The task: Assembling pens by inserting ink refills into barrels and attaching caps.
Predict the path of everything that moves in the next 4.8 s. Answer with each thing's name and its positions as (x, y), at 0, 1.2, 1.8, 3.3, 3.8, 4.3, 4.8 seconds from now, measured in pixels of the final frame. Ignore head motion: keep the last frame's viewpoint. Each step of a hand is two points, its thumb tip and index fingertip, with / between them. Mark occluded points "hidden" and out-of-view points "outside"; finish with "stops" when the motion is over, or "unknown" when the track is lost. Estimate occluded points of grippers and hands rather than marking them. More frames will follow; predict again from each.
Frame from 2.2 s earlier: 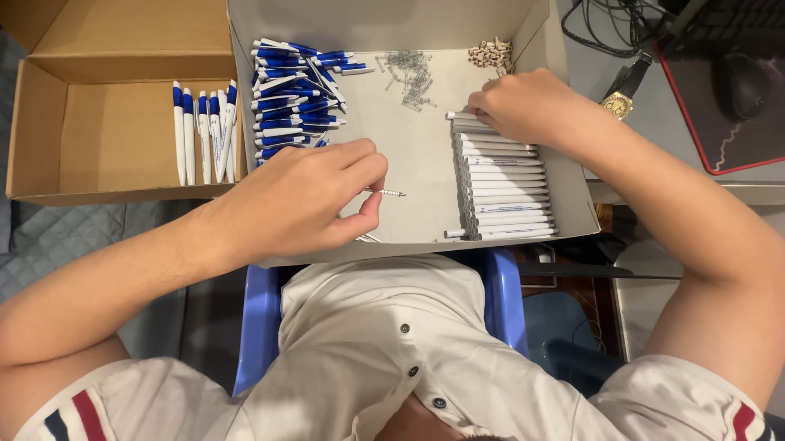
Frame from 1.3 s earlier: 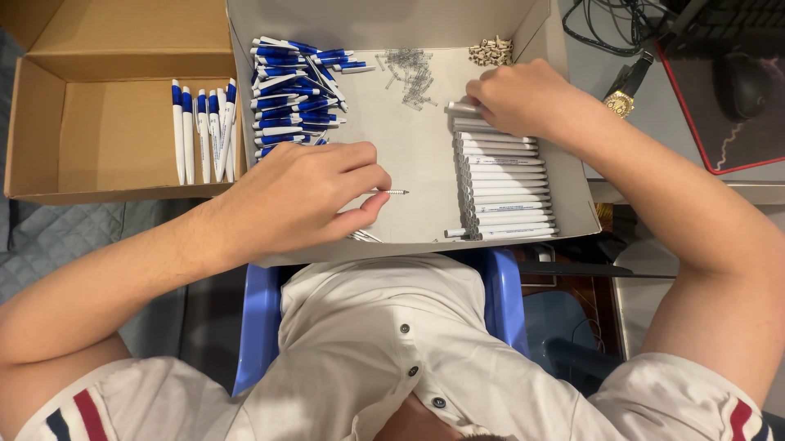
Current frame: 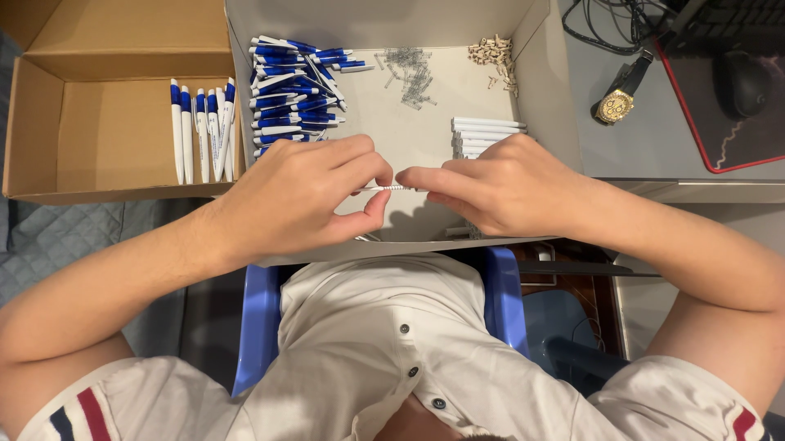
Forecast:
white pen barrel: (423, 190) (417, 198) (433, 199) (398, 214) stops
left hand: (379, 188)/(375, 183) (394, 202)/(399, 193) (396, 199)/(381, 191) (399, 188)/(382, 200) (401, 198)/(412, 193) stops
right hand: (436, 190)/(410, 175) (420, 203)/(445, 193) (450, 96)/(474, 93) (520, 78)/(510, 84) (520, 83)/(509, 89) stops

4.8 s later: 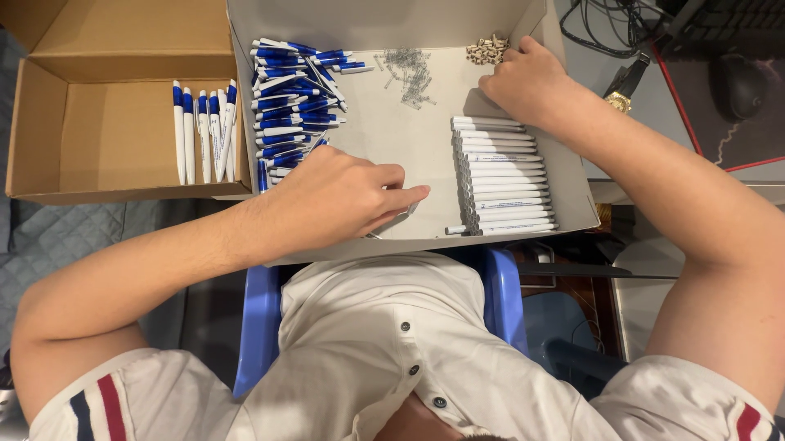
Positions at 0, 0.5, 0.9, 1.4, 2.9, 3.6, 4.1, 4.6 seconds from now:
small beige click piece: hidden hidden hidden (445, 98) (403, 203) hidden hidden hidden
left hand: (400, 197)/(412, 195) (397, 193)/(415, 192) (406, 198)/(417, 193) (405, 194)/(391, 205) (400, 208)/(387, 206) (304, 139)/(295, 135) (346, 94)/(343, 82) (335, 63)/(341, 69)
right hand: (521, 88)/(508, 93) (520, 91)/(505, 95) (519, 86)/(506, 87) (457, 96)/(452, 93) (420, 197)/(422, 208) (431, 201)/(406, 198) (420, 211)/(396, 200) (413, 212)/(394, 203)

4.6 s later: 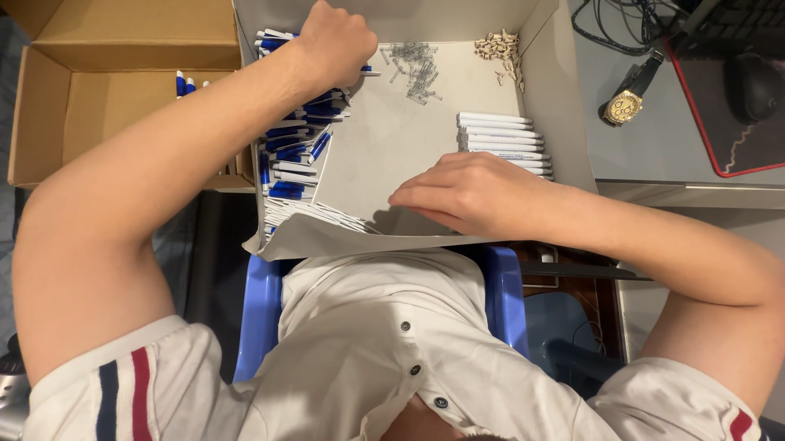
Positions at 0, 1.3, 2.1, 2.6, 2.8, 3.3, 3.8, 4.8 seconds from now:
blue pen cap with white clip: (365, 71) (389, 185) (424, 189) (429, 190) (429, 192) (425, 191) (428, 196) (411, 205)
left hand: (339, 56)/(345, 62) (386, 186)/(389, 175) (405, 190)/(424, 181) (406, 195)/(423, 184) (408, 196)/(423, 185) (408, 198)/(420, 185) (413, 204)/(428, 191) (418, 209)/(428, 195)
right hand: (414, 209)/(395, 200) (489, 160)/(470, 155) (447, 187)/(436, 176) (442, 192)/(432, 176) (441, 194)/(434, 178) (437, 194)/(442, 190) (434, 202)/(438, 173) (443, 202)/(440, 192)

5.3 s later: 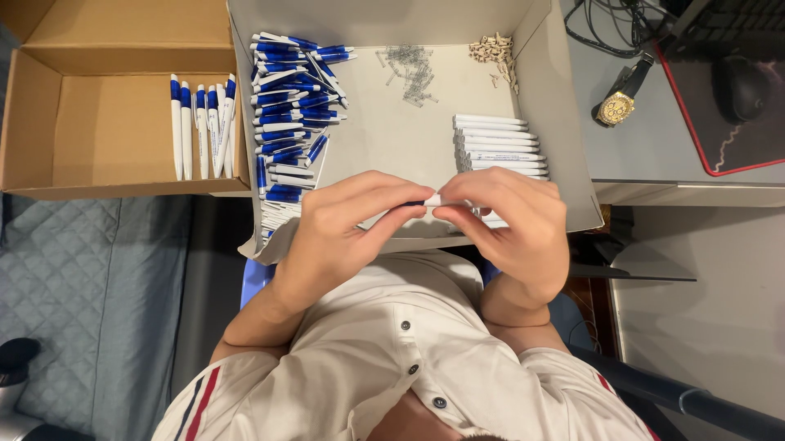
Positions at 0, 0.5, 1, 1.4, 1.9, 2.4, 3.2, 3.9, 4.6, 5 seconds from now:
white pen barrel: (442, 201) (463, 186) (461, 190) (464, 195) (465, 199) (465, 201) (464, 191) (462, 197) (465, 191) (464, 191)
blue pen cap with white clip: (413, 203) (375, 193) (377, 198) (379, 202) (383, 208) (384, 210) (376, 200) (382, 200) stops
left hand: (421, 209)/(430, 197) (402, 197)/(405, 187) (403, 204)/(406, 181) (406, 209)/(413, 185) (403, 215)/(414, 196) (401, 213)/(416, 197) (403, 212)/(403, 190) (381, 202)/(391, 196) (377, 202)/(382, 179) (375, 199)/(381, 186)
right hand: (434, 203)/(449, 201) (513, 177)/(506, 175) (509, 175)/(497, 181) (514, 184)/(498, 192) (536, 185)/(516, 225) (541, 182)/(534, 236) (507, 183)/(506, 180) (523, 183)/(522, 228) (489, 184)/(497, 175) (495, 184)/(497, 181)

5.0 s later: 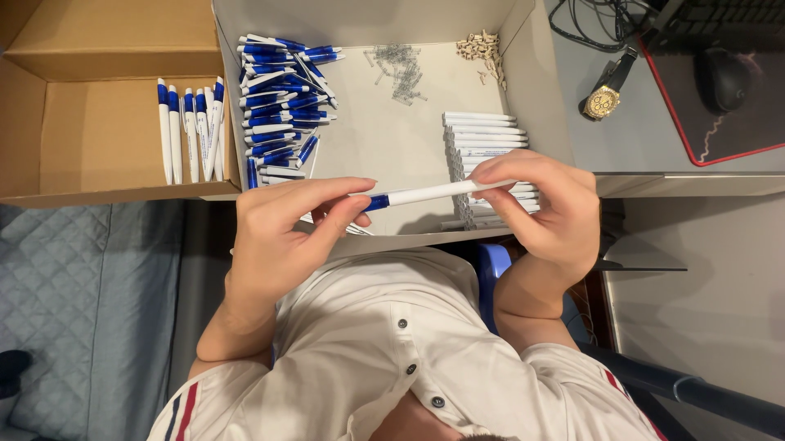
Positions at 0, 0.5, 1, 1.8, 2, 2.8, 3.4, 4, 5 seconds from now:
white pen barrel: (453, 189) (454, 189) (454, 191) (453, 199) (454, 197) (451, 188) (447, 195) (288, 191) (147, 161)
blue pen cap with white clip: (373, 202) (373, 201) (375, 200) (372, 199) (371, 199) (369, 201) (362, 201) (184, 161) (76, 75)
left hand: (364, 199)/(370, 186) (367, 200)/(368, 183) (373, 207)/(374, 189) (374, 207)/(375, 190) (375, 204)/(378, 189) (375, 210)/(375, 184) (369, 208)/(367, 192) (184, 164)/(149, 145) (74, 83)/(70, 59)
right hand: (484, 181)/(485, 178) (485, 185)/(484, 177) (494, 181)/(482, 186) (497, 194)/(506, 219) (494, 192)/(485, 210) (473, 186)/(480, 175) (473, 193)/(469, 190) (463, 193)/(449, 185) (465, 189)/(452, 190)

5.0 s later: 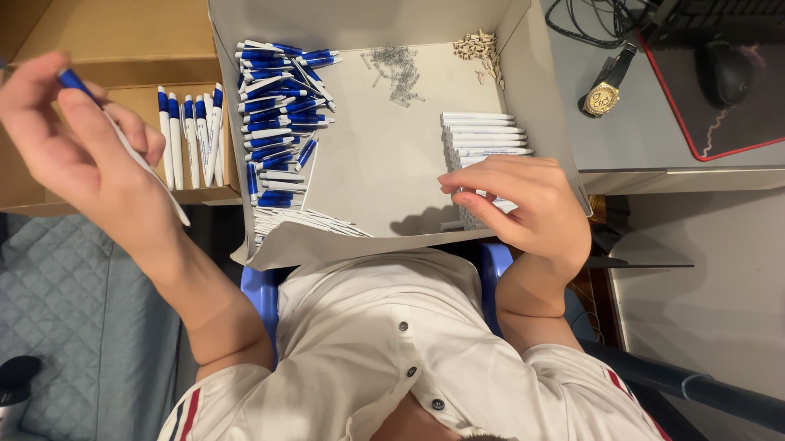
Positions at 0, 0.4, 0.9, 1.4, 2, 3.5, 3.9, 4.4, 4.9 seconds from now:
white pen barrel: (145, 167) hidden hidden hidden hidden (139, 146) stops
blue pen cap with white clip: (74, 83) (100, 52) (123, 73) hidden hidden (126, 104) stops
thin white ink refill: hidden hidden hidden hidden hidden hidden (361, 232) (363, 214) (386, 76)
left hand: (71, 91)/(66, 68) (97, 57)/(68, 45) (148, 107)/(132, 65) (176, 111)/(156, 76) (153, 94)/(166, 43) (341, 235)/(342, 229) (343, 232)/(344, 229) (350, 217)/(350, 213) (373, 80)/(360, 69)
right hand: (460, 188)/(448, 189) (459, 188)/(448, 187) (480, 184)/(451, 193) (469, 189)/(443, 196) (483, 188)/(462, 195) (472, 127)/(460, 120) (473, 127)/(462, 122) (472, 127)/(460, 123) (469, 126)/(455, 124)

